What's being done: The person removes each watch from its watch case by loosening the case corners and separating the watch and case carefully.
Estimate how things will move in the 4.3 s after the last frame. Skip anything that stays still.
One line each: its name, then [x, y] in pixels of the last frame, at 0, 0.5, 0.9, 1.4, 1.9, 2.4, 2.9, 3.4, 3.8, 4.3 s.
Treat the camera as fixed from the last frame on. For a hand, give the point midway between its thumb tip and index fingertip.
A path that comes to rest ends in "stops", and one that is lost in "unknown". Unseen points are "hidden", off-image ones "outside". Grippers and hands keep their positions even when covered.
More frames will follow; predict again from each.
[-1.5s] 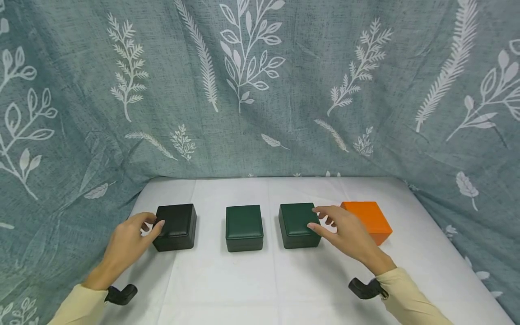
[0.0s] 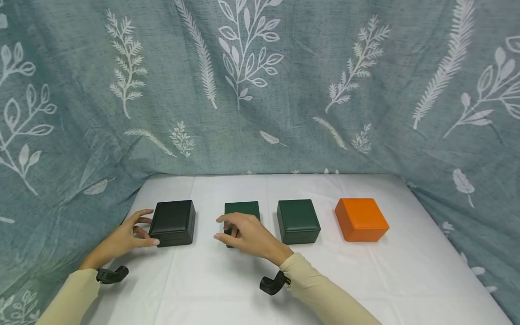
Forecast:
right hand: [224, 228] [207, 229] [198, 228] [194, 228] [192, 229] [187, 226] [186, 223] [186, 223] [186, 222] [186, 218]

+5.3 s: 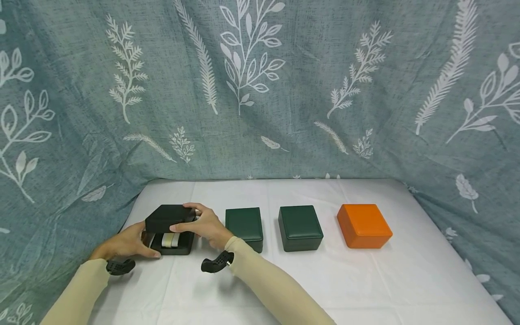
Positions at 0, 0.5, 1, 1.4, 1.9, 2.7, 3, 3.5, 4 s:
right hand: [187, 214] [187, 211] [190, 202] [194, 197] [198, 193] [202, 202] [199, 209] [196, 219] [193, 228]

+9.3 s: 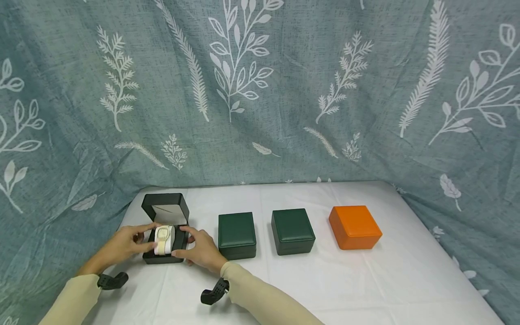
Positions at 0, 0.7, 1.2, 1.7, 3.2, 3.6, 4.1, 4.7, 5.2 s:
right hand: [186, 237] [186, 237] [186, 237] [185, 237] [185, 237] [185, 237] [185, 237] [184, 233] [174, 236]

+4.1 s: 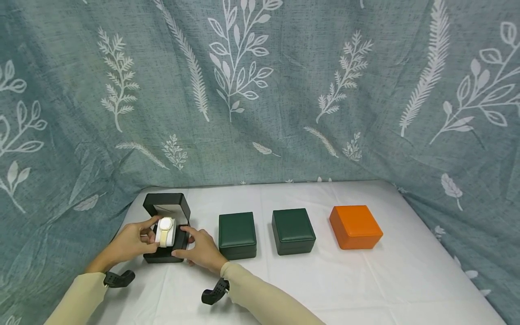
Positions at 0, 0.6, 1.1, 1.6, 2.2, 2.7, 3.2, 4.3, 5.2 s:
left hand: [170, 227] [168, 231] [168, 235] stops
right hand: [186, 237] [185, 233] [175, 236] stops

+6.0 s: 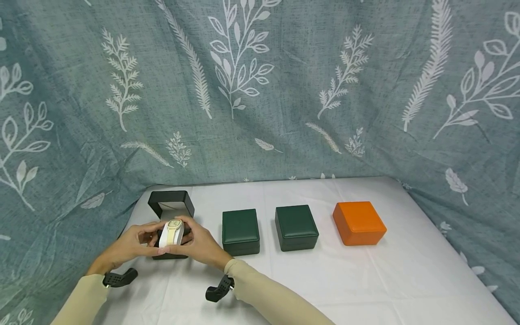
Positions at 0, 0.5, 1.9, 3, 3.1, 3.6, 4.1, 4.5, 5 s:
gold wristwatch: [173, 230] [174, 231] [177, 233] [174, 249] [174, 251] [172, 261] [167, 273] [169, 277] [168, 279]
left hand: [176, 232] [176, 233] [167, 233] stops
right hand: [180, 230] [181, 230] [183, 233] [181, 248] [181, 249] [180, 259] [175, 268] [174, 275] [171, 281]

